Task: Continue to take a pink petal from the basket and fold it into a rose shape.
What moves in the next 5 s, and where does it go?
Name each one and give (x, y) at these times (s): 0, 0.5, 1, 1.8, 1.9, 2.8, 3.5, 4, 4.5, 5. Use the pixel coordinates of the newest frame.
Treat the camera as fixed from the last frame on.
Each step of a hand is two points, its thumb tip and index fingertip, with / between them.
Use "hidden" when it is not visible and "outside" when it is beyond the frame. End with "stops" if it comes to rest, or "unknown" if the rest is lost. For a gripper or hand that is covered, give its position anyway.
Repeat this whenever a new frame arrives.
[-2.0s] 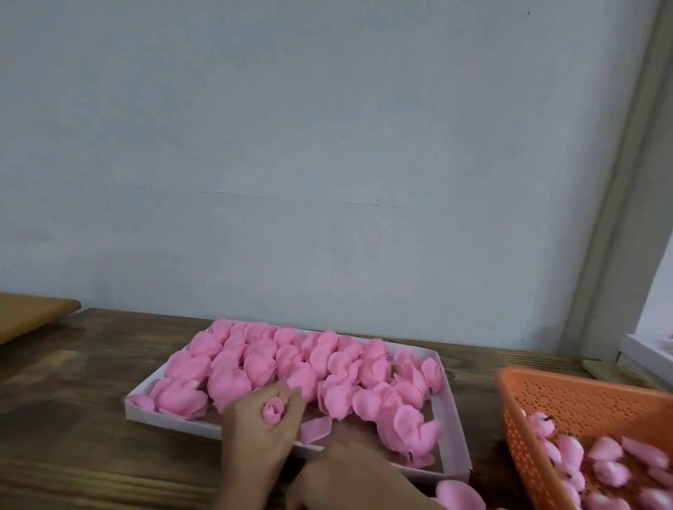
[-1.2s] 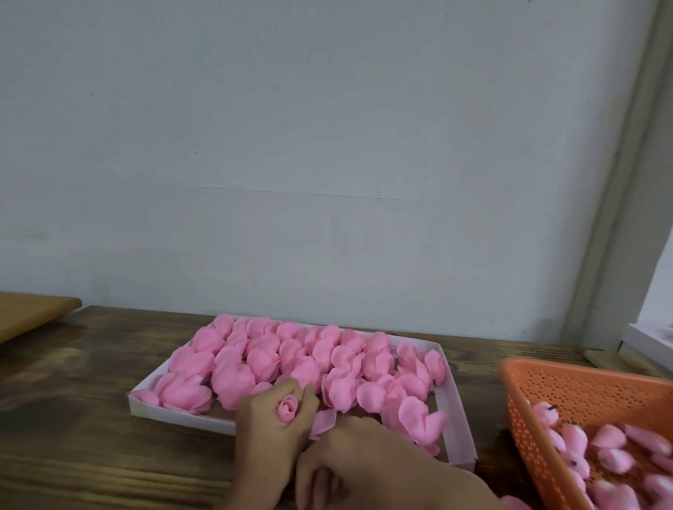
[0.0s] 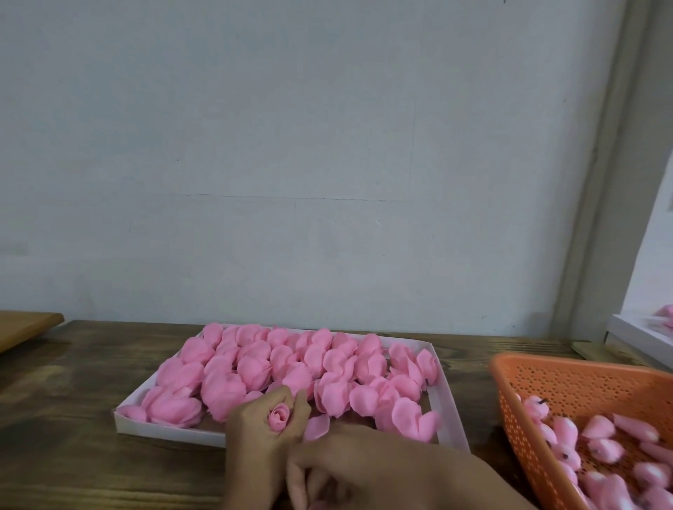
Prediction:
pink foam rosebud: hidden hidden hidden (250, 397) (252, 397) (253, 396) (249, 395) (262, 401) (267, 400) (280, 407)
pink five-lobed petal sheet: hidden hidden hidden (311, 402) (311, 405) (317, 413) (311, 423) (312, 427) (304, 426) (314, 428)

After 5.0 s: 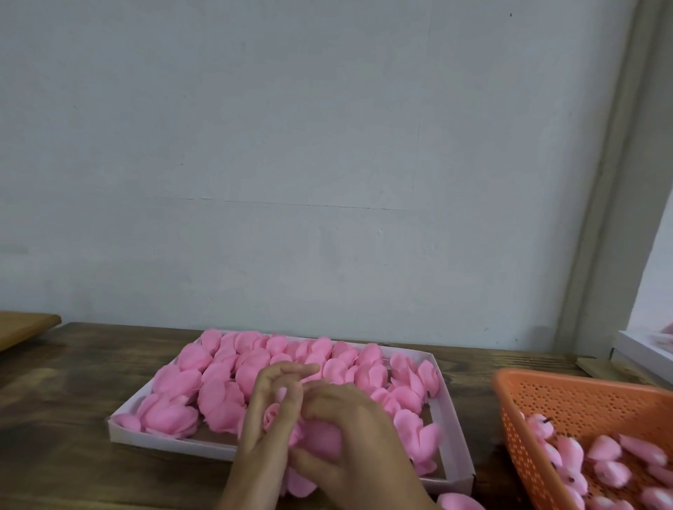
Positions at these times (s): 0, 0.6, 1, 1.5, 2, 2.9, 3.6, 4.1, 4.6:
pink foam rosebud: (276, 421) (317, 382) (322, 385) (312, 406) (310, 405) (331, 396) (307, 415) (287, 443) (261, 433)
pink five-lobed petal sheet: (310, 444) (305, 423) (304, 417) (309, 440) (308, 438) (310, 417) (294, 442) (294, 467) (289, 470)
left hand: (305, 383)/(305, 371) (295, 378)/(304, 391) (298, 397)/(290, 378) (301, 389)/(306, 384) (292, 377)/(305, 384) (300, 397)/(297, 383) (252, 361)/(291, 380) (263, 372)/(293, 418) (240, 371)/(266, 413)
right hand: (286, 444)/(284, 414) (305, 410)/(301, 383) (313, 411)/(312, 387) (305, 429)/(303, 403) (301, 433)/(316, 374) (315, 415)/(318, 391) (292, 436)/(300, 414) (275, 475)/(300, 428) (272, 435)/(297, 411)

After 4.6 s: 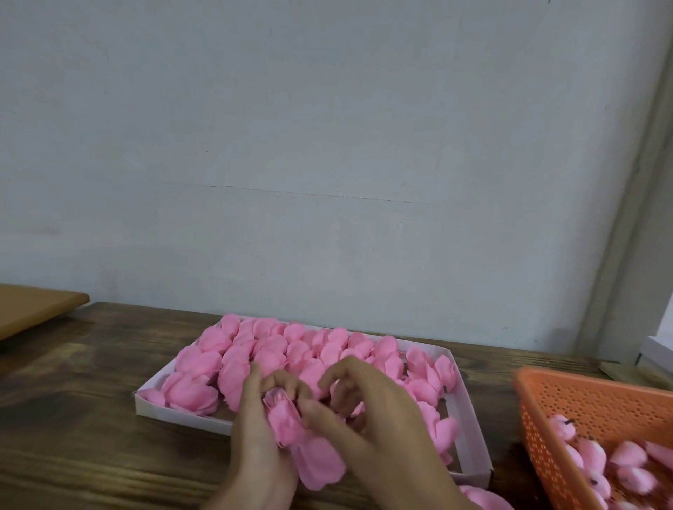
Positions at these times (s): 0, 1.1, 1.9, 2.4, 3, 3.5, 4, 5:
pink five-lobed petal sheet: (309, 450) (303, 433) (298, 427) (291, 430) (295, 437) (296, 438) (289, 441) (286, 443)
left hand: (262, 353)/(288, 395) (248, 350)/(297, 381) (276, 357)/(301, 392) (269, 357)/(290, 393) (275, 366)/(301, 369) (265, 364)/(290, 397) (241, 367)/(281, 396) (245, 383)/(279, 402)
right hand: (295, 415)/(319, 394) (287, 475)/(316, 412) (295, 438)/(337, 397) (303, 431)/(313, 403) (321, 427)/(315, 415) (293, 455)/(303, 436) (320, 447)/(311, 456) (294, 468)/(273, 448)

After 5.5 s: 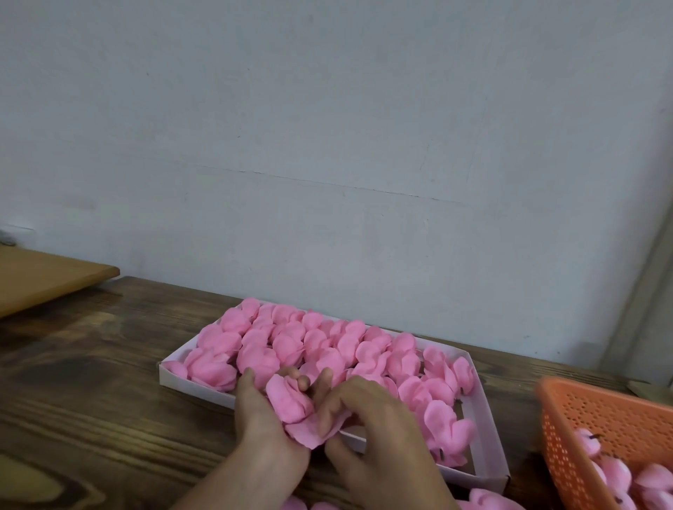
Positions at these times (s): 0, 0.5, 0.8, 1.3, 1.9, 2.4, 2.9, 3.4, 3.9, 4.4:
pink foam rosebud: (288, 399) (299, 401) (304, 408) (314, 406) (295, 395) (295, 391) (292, 389) (293, 390) (295, 390) (298, 391)
pink five-lobed petal sheet: (306, 424) (306, 416) (314, 427) (327, 436) (315, 416) (304, 412) (299, 411) stops
left hand: (261, 363)/(296, 372) (280, 358)/(315, 373) (288, 355)/(320, 381) (314, 355)/(324, 387) (283, 348)/(309, 366) (273, 334)/(310, 364) (267, 329)/(304, 356) (270, 332)/(306, 367) (266, 333)/(307, 368) (274, 336)/(318, 364)
right hand: (328, 430)/(322, 431) (312, 419)/(325, 409) (315, 421)/(308, 410) (309, 435)/(363, 377) (307, 432)/(344, 422) (300, 436)/(316, 430) (306, 436)/(307, 432) (309, 415)/(315, 412) (303, 439)/(310, 420) (307, 430)/(305, 415)

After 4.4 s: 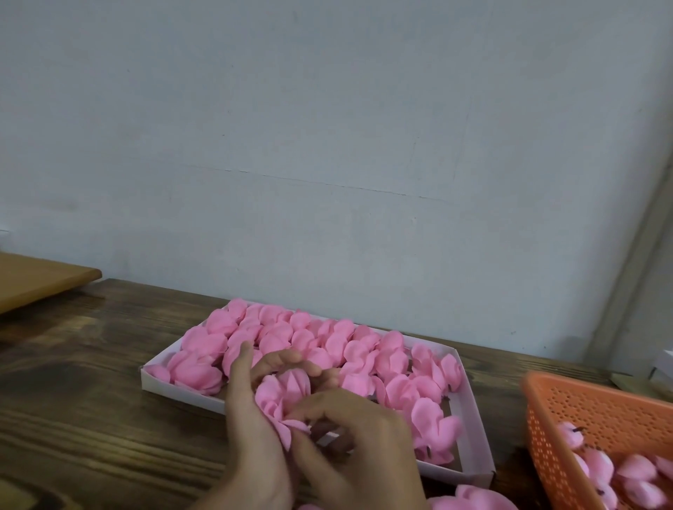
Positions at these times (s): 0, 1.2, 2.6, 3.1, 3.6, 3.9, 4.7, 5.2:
pink foam rosebud: (282, 393) (322, 375) (308, 361) (311, 368) (311, 383) (316, 376) (326, 383) (326, 386)
pink five-lobed petal sheet: (281, 416) (321, 387) (313, 386) (310, 392) (309, 405) (314, 404) stops
left hand: (257, 338)/(302, 365) (334, 404)/(346, 336) (309, 369)/(314, 320) (319, 356)/(335, 331) (322, 365)/(337, 335) (330, 373)/(351, 350) (329, 381)/(351, 350) (321, 360)/(347, 367)
right hand: (289, 433)/(287, 417) (321, 392)/(338, 398) (338, 419)/(350, 373) (306, 410)/(296, 386) (305, 429)/(296, 426) (298, 412)/(309, 415) (316, 430)/(327, 392) (333, 411)/(324, 388)

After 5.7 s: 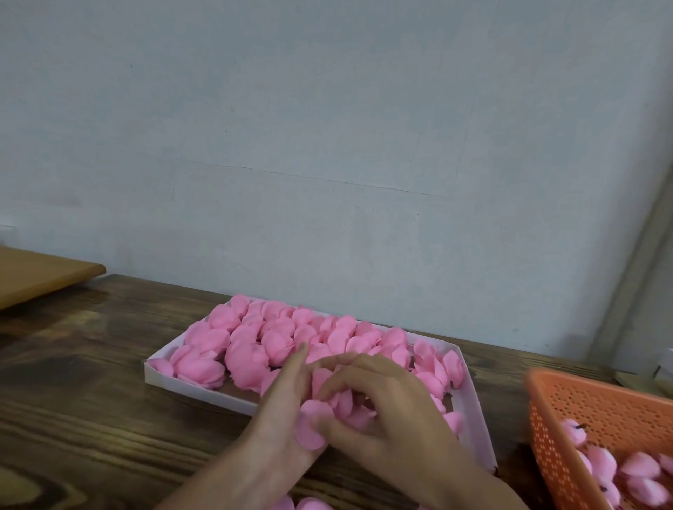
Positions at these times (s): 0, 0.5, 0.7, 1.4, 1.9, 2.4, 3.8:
pink foam rosebud: (327, 386) (330, 384) (331, 376) (324, 373) (323, 374) (328, 378) (311, 366)
pink five-lobed petal sheet: (320, 411) (324, 398) (333, 392) (338, 377) (335, 383) (340, 391) (325, 381)
left hand: (312, 341)/(359, 361) (334, 352)/(353, 356) (346, 387)/(360, 346) (326, 370)/(346, 342) (325, 361)/(343, 339) (344, 385)/(356, 346) (336, 386)/(330, 312)
right hand: (311, 415)/(318, 405) (323, 393)/(341, 396) (341, 382)/(352, 389) (347, 388)/(353, 352) (340, 375)/(341, 385) (336, 389)/(343, 381) (339, 376)/(344, 369)

